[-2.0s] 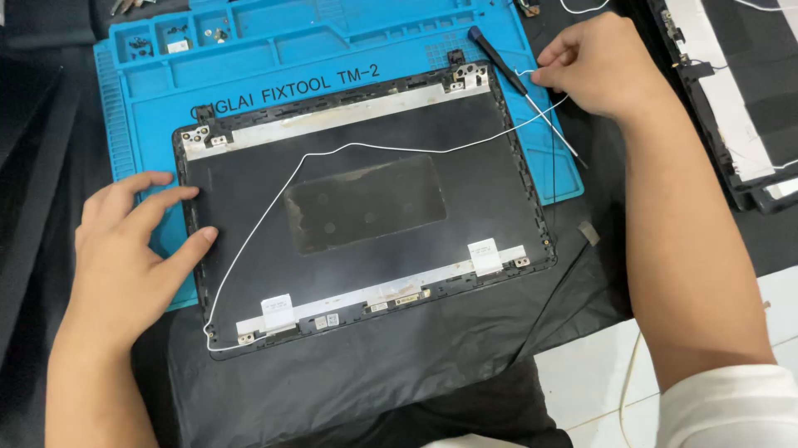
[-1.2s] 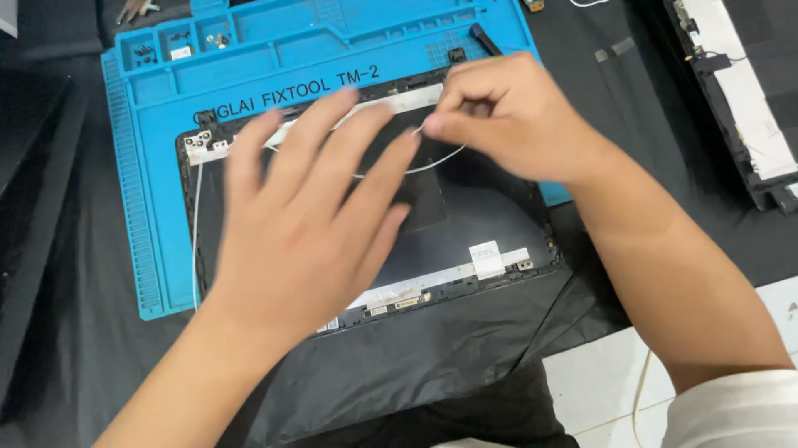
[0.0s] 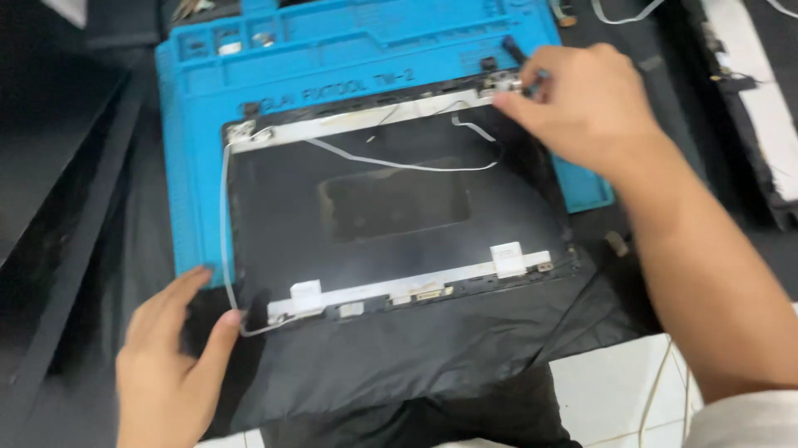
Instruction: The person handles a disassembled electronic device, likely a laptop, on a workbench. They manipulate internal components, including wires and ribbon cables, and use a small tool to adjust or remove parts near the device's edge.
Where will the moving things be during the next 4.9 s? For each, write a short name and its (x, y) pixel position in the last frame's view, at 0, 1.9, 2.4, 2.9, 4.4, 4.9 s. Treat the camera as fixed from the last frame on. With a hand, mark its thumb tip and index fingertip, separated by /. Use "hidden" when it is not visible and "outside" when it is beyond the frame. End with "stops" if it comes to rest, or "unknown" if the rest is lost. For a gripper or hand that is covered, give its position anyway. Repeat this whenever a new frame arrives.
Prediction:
black laptop lid with two narrow silver strips: (397, 205) outside outside outside hidden hidden
black laptop lid with wide foil patches and webcam: (767, 87) (767, 87) (767, 87) (767, 87) (767, 87) outside
left hand: (239, 317)/(212, 276) outside outside outside unknown

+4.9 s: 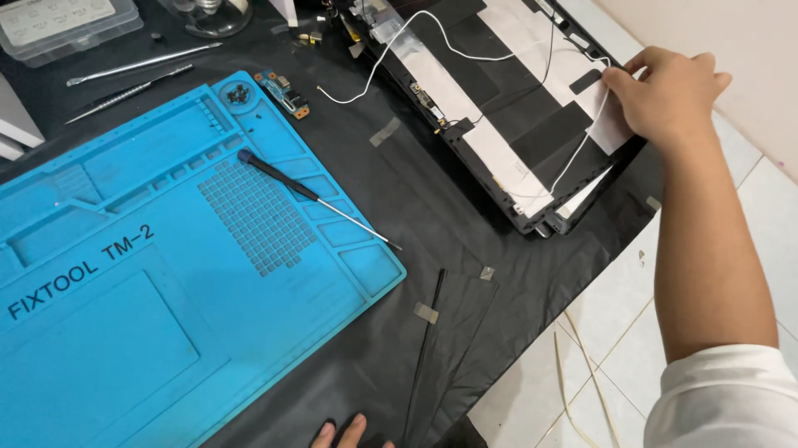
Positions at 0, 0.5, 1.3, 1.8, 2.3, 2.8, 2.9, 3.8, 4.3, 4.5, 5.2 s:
black laptop lid with wide foil patches and webcam: (505, 81) (500, 82) (419, 172) (258, 295) (180, 352) (162, 363) (164, 361) (174, 343) (167, 345) (176, 335) (190, 331)
right hand: (608, 78)/(628, 76) (615, 73)/(613, 85) (568, 117)/(557, 128) (376, 178)/(377, 199) (235, 215)/(249, 224) (216, 219)/(230, 214) (216, 213)/(228, 207) (232, 178)/(251, 164) (247, 183)/(255, 172) (252, 184)/(257, 177) (273, 178)/(277, 172)

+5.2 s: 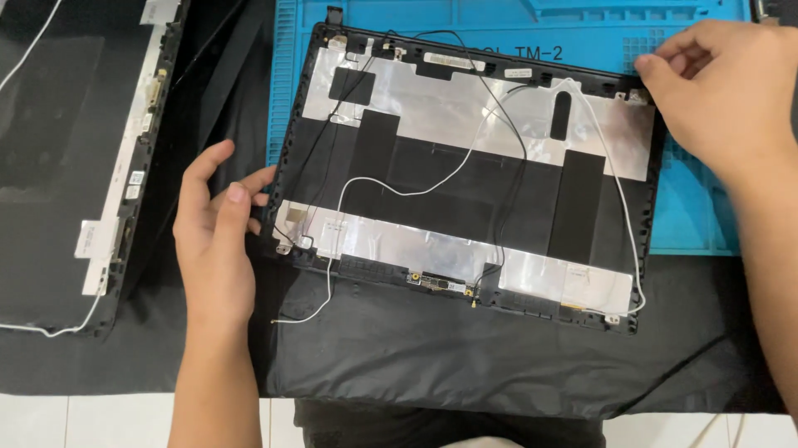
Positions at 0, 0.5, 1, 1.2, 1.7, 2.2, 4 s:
black laptop lid with wide foil patches and webcam: (464, 174) (444, 177) (465, 177) (478, 178) (486, 178) (494, 173) (478, 175)
left hand: (241, 186)/(230, 147) (234, 184)/(242, 159) (263, 190)/(268, 172) (260, 190)/(267, 171) (284, 210)/(278, 181) (287, 218)/(279, 213) (282, 237)/(276, 199)
right hand: (663, 75)/(671, 70) (643, 70)/(660, 68) (646, 60)/(671, 55) (660, 60)/(677, 56) (637, 41)/(646, 44) (635, 67)/(644, 59) (594, 90)/(589, 79)

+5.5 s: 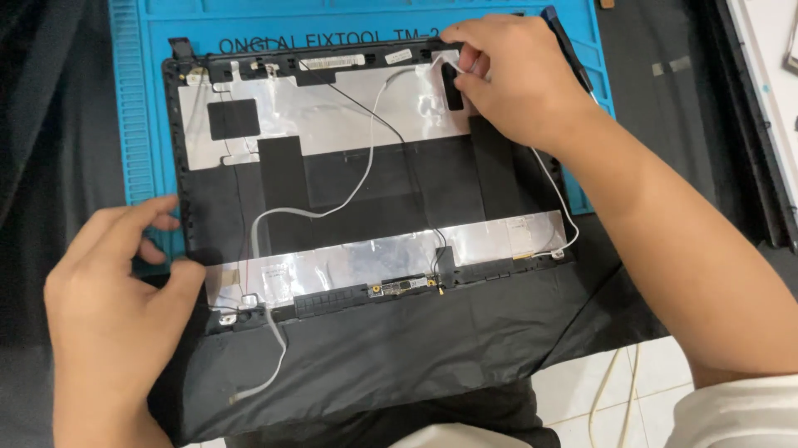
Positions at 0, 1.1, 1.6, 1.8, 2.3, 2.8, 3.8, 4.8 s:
black laptop lid with wide foil patches and webcam: (370, 178) (357, 165) (298, 174) stops
white antenna wire of foil-patch lid: (318, 215) (507, 23) (233, 156) stops
thin black antenna wire: (239, 199) (239, 199) (239, 199) (228, 184) (200, 149) (199, 163) (233, 159) (216, 167)
left hand: (180, 261)/(172, 202) (172, 269)/(141, 223) (227, 370)/(206, 342) (230, 375)/(211, 342) (258, 380)/(235, 341) (280, 370)/(258, 325) (280, 375)/(250, 334) (264, 384)/(246, 337)
right hand: (464, 79)/(448, 39) (592, 98)/(589, 88) (230, 295)/(188, 301) (217, 295)/(206, 286) (231, 311)/(240, 297) (230, 323)/(221, 312) (233, 304)/(244, 288) (245, 307)/(221, 306)

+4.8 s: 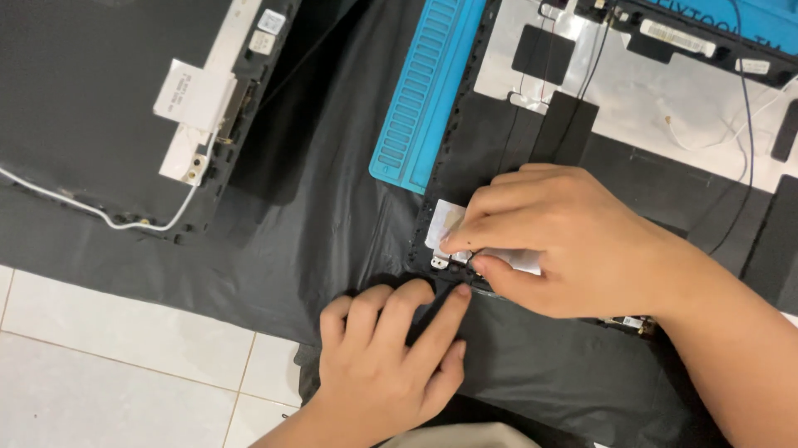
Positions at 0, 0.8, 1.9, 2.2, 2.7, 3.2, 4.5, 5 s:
thin black antenna wire: (576, 112) (585, 117) (597, 124) (608, 128) (606, 130) (607, 98) (494, 130) (502, 138)
left hand: (457, 343)/(461, 292) (456, 336)/(466, 296) (464, 338)/(470, 278) (467, 338)/(471, 276) (468, 338)/(469, 275) (481, 343)/(468, 273) (445, 248)/(433, 241) (444, 243)/(434, 234)
right hand: (479, 264)/(457, 253) (471, 251)/(477, 239) (461, 259)/(470, 247) (465, 256)/(470, 243) (467, 262)/(476, 251) (469, 269)/(457, 256) (478, 280)/(486, 261) (478, 279)/(489, 264)

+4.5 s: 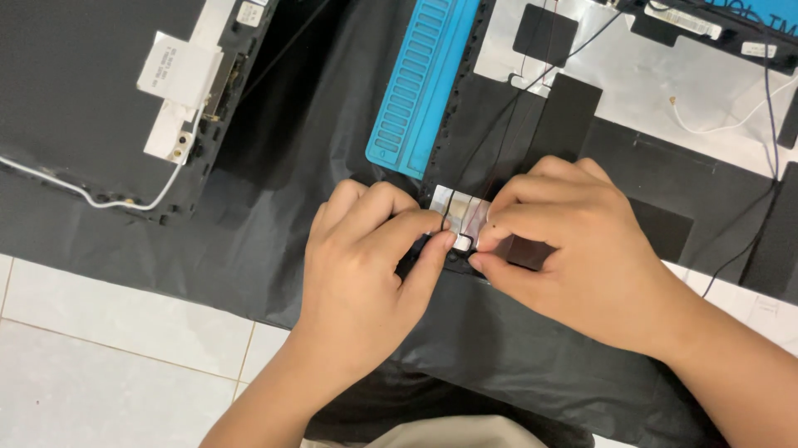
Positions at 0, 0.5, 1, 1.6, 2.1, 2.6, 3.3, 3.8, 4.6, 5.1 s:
thin black antenna wire: (499, 118) (506, 126) (514, 127) (514, 138) (516, 133) (517, 137) (480, 124) (472, 131) (475, 127) (480, 129)
left hand: (449, 236)/(437, 228) (448, 232)/(438, 222) (447, 232)/(435, 230) (454, 229)/(439, 221) (449, 230)/(436, 229) (450, 253)/(433, 249) (436, 258)/(423, 252) (434, 271)/(420, 268) (434, 255)/(418, 254) (434, 252)/(420, 248)

